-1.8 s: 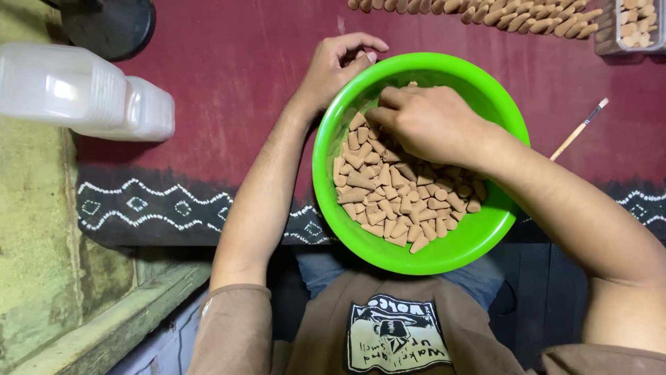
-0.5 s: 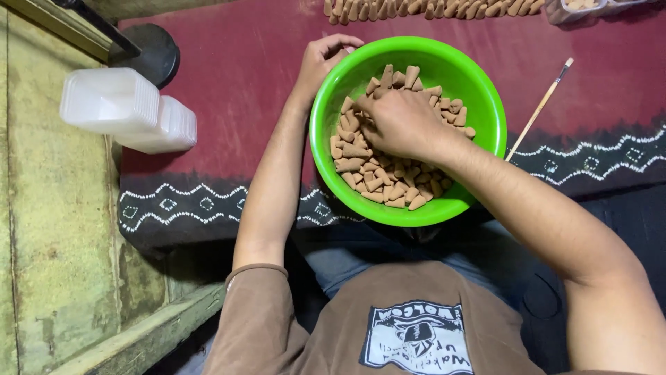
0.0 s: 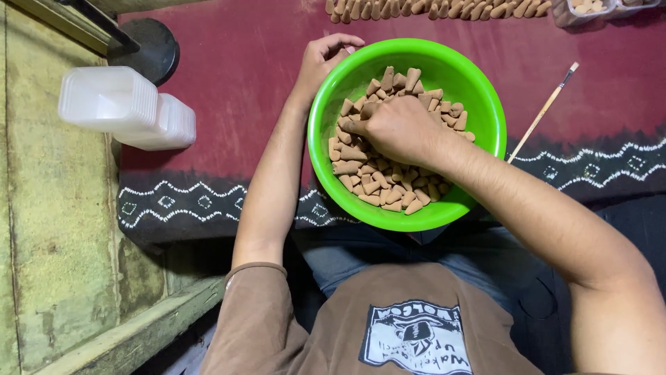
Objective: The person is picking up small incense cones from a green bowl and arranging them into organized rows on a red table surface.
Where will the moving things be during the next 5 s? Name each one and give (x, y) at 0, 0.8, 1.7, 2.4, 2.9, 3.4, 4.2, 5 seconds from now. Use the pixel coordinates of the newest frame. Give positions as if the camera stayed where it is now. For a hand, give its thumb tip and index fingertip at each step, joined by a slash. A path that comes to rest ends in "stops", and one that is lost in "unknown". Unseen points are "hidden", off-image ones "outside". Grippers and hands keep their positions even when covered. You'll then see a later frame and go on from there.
green plastic bowl: (407, 135) (405, 129) (409, 128) (417, 118) (418, 121) (421, 114) (401, 127) (408, 124)
tan incense cone: hidden (409, 65) hidden hidden (424, 10) (424, 10) (424, 10) hidden
left hand: (354, 45)/(364, 43) (341, 26)/(351, 16) (426, 7)/(428, 1) (414, 6)/(417, 10) (433, 26)/(430, 16) (465, 170)/(474, 124) (383, 133)/(377, 129) (374, 162)/(371, 134)
right hand: (363, 128)/(343, 122) (408, 70)/(410, 39) (457, 92)/(452, 80) (464, 84)/(467, 74) (469, 90)/(471, 77) (477, 72)/(474, 55) (466, 100)/(457, 89) (445, 131)/(446, 125)

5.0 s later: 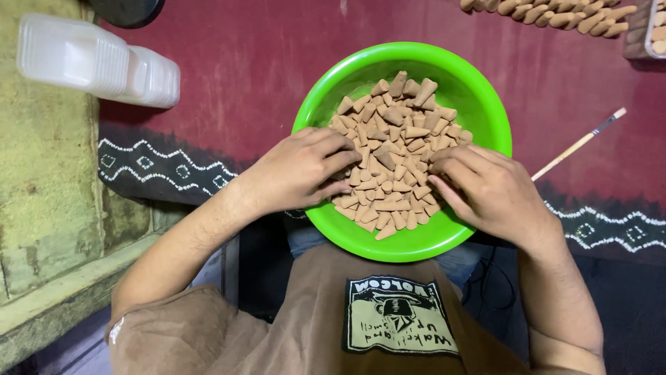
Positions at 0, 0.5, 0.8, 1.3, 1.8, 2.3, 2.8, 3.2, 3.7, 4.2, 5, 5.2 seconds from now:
left hand: (352, 190)/(356, 159) (360, 175)/(365, 153) (349, 176)/(361, 148) (325, 146)/(335, 126) (326, 163)/(318, 146) (319, 170)/(319, 146) (380, 167)/(359, 151) (371, 158)/(358, 148) (378, 145)/(372, 144) (379, 141)/(377, 139) (404, 107)/(402, 103) (399, 106)/(398, 102)
right hand: (433, 180)/(436, 173) (437, 170)/(437, 164) (424, 186)/(404, 159) (434, 192)/(422, 175) (438, 172)/(436, 165) (443, 163)/(439, 152) (439, 165)/(441, 159) (440, 165)/(440, 162) (443, 163)/(435, 153) (441, 164)/(435, 149) (450, 169)/(446, 160) (451, 162)/(449, 156)

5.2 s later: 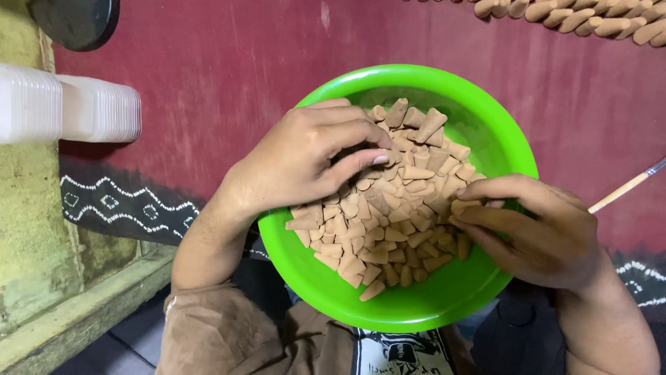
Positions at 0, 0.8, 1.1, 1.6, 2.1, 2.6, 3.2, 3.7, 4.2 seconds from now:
green plastic bowl: (398, 198) (400, 198) (392, 193) (359, 200) (352, 192) (331, 193) (332, 187) (345, 191) (362, 194)
tan incense cone: hidden hidden hidden hidden hidden hidden hidden (316, 187) (446, 2)
left hand: (388, 160)/(388, 150) (378, 142)/(375, 132) (377, 155)/(372, 143) (299, 76)/(307, 80) (295, 75)/(312, 74) (287, 77)/(287, 97) (291, 74)/(296, 87) (299, 70)/(315, 75) (305, 70)/(323, 72)
right hand: (461, 220)/(458, 213) (438, 244)/(456, 224) (436, 225)/(446, 209) (409, 214)/(361, 193) (357, 234)/(357, 216) (320, 243)/(316, 243) (333, 214)/(303, 206) (400, 212)/(387, 179) outside

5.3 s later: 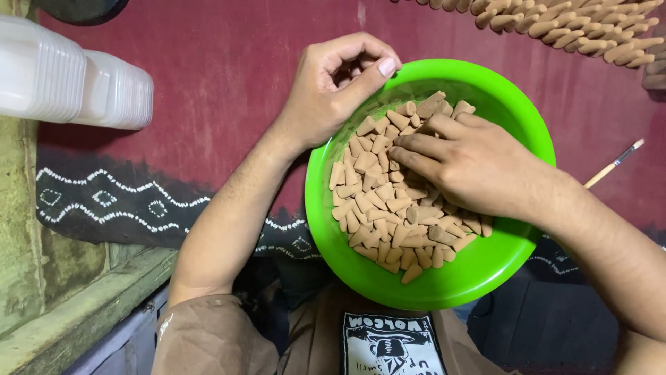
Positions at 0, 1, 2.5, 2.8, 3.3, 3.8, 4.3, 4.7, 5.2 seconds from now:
green plastic bowl: (430, 184) (431, 185) (437, 185) (438, 187) (442, 196) (424, 194) (434, 190) (438, 190) (437, 183)
left hand: (393, 63)/(400, 71) (396, 63)/(401, 71) (395, 69)/(402, 70) (396, 68)/(402, 72) (411, 84)/(408, 81) (453, 262)/(485, 221) (438, 218)/(435, 185) (445, 268)/(473, 248) (432, 175)/(449, 155)
right hand: (425, 173)/(393, 149) (421, 169)/(405, 143) (492, 27)/(488, 24) (506, 18)/(488, 12) (524, 127)/(526, 116) (536, 136)/(521, 104) (545, 144)/(531, 103) (547, 147)/(535, 107) (539, 146)/(532, 107)

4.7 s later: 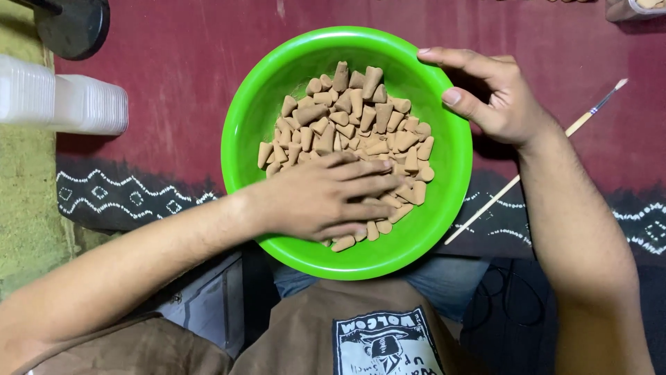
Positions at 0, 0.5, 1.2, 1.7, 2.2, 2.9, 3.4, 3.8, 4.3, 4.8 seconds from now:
green plastic bowl: (347, 153) (350, 148) (354, 146) (349, 150) (352, 162) (357, 174) (357, 172) (360, 171) (355, 169) (355, 168)
tan incense cone: hidden hidden hidden hidden (335, 67) outside outside outside stops
left hand: (364, 231)/(395, 210) (331, 137)/(335, 113) (329, 198)/(347, 177) (327, 178)/(345, 170) (287, 57)/(318, 59) outside/(350, 5) unknown
right hand: (444, 92)/(426, 54) (442, 94)/(426, 55) (448, 93)/(432, 55) (444, 96)/(428, 57) (434, 126)/(423, 57) (436, 131)/(419, 64) (437, 130)/(419, 63) (438, 127)/(420, 63) stops

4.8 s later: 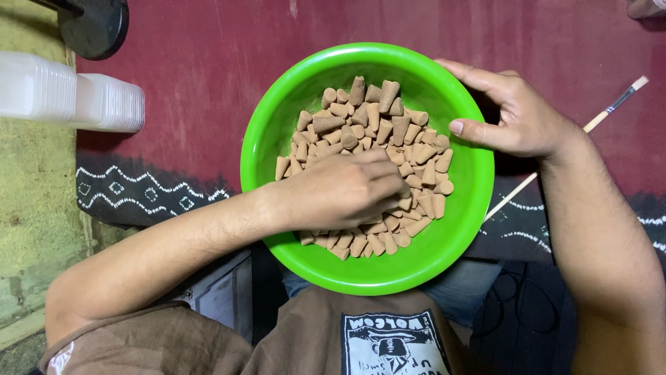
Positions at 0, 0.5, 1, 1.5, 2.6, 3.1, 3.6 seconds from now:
tan incense cone: hidden (350, 9) outside outside outside stops
left hand: (386, 205)/(396, 191) (338, 8)/(352, 10) (343, 1)/(343, 8) outside (410, 167)/(433, 163) (421, 175)/(423, 174) (350, 5)/(347, 3)

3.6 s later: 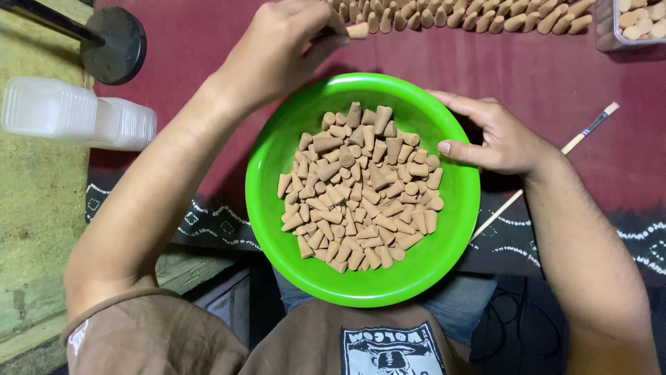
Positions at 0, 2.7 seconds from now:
left hand: (344, 38)/(340, 36) (409, 211)/(426, 207)

